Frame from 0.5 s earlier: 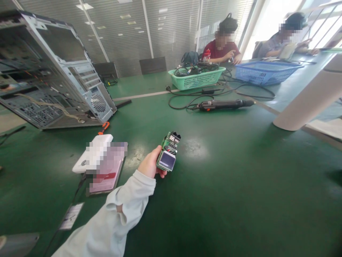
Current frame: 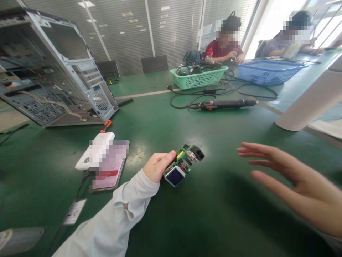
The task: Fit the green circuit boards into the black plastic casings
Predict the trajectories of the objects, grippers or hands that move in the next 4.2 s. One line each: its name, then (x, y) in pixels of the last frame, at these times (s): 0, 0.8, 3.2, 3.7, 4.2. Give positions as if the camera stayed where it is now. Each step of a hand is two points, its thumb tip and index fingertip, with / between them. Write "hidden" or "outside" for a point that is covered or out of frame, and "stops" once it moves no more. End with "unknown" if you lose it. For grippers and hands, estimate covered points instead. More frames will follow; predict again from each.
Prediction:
left hand: (178, 151)/(177, 168) (170, 147)/(178, 155) (167, 153)/(175, 149) stops

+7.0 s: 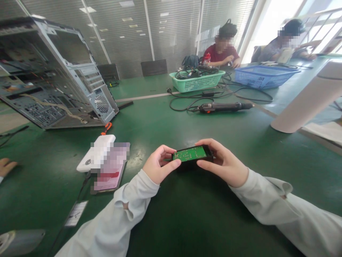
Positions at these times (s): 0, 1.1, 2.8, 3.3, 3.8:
green circuit board with screen: (190, 154) (186, 171) (161, 145) (164, 146) (180, 165)
black plastic casing: (192, 157) (195, 185) hidden hidden hidden
left hand: (181, 161)/(175, 155) (181, 164)/(188, 172) (154, 145)/(171, 145) (157, 144)/(173, 146) (177, 155)/(178, 168)
right hand: (198, 162)/(196, 147) (196, 171)/(187, 160) unknown

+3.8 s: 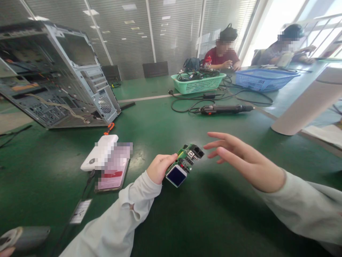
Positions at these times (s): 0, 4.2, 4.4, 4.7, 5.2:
green circuit board with screen: hidden hidden (271, 157) (188, 159) (187, 152)
black plastic casing: hidden hidden (271, 162) (190, 162) (189, 154)
left hand: (180, 155)/(182, 167) (173, 146)/(182, 158) (173, 148)/(181, 157) (168, 146)/(176, 145) (172, 150)/(174, 147)

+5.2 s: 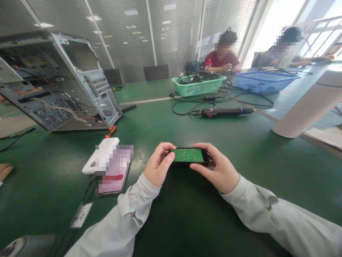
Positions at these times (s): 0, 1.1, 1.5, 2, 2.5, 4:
green circuit board with screen: (188, 155) (194, 164) (193, 152) (194, 157) (191, 159) (164, 149)
black plastic casing: (190, 158) (195, 164) (197, 157) (196, 159) (197, 171) (206, 154)
left hand: (173, 153)/(175, 150) (173, 146)/(176, 165) (187, 167)/(180, 158) (187, 166)/(178, 160) (181, 159)/(175, 161) (158, 149)/(174, 150)
right hand: (191, 164)/(193, 149) (199, 155)/(197, 172) (203, 150)/(202, 138) (199, 159)/(199, 148) (195, 164)/(194, 159) (207, 149)/(195, 157)

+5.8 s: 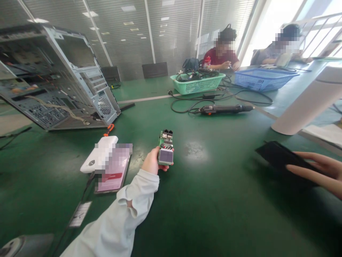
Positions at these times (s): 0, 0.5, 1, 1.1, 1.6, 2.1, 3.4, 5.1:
green circuit board with screen: (166, 148) (167, 149) (179, 158) (182, 162) (185, 155) (187, 165) hidden hidden
left hand: (159, 146)/(173, 151) (162, 145)/(173, 150) (172, 157)/(175, 163) (175, 157)/(178, 166) (169, 143)/(178, 158) (175, 153)/(180, 150) (163, 156)/(171, 145) (166, 157)/(174, 148)

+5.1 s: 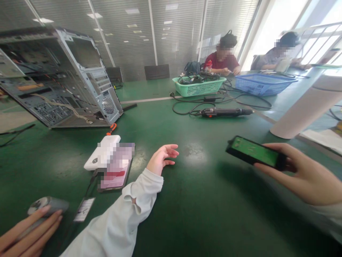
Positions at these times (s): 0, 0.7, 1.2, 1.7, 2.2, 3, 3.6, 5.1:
green circuit board with screen: (255, 151) (188, 151) (191, 159) (194, 166) (196, 157) (192, 161) (188, 167) (165, 146)
black plastic casing: (255, 154) (190, 154) (195, 157) (195, 165) (198, 159) (200, 173) (204, 183) (241, 159)
left hand: (169, 156)/(176, 148) (170, 150)/(175, 143) (180, 153)/(179, 152) (177, 147)/(176, 160) (189, 171)/(184, 162) (184, 157)/(180, 160) (185, 157)/(185, 169) (160, 145)/(175, 146)
right hand: (247, 163)/(248, 149) (194, 161)/(193, 146) (198, 148)/(204, 152) (199, 151)/(198, 169) (199, 167)/(199, 151) (198, 164)/(196, 158) (199, 167)/(192, 165) (240, 167)/(250, 154)

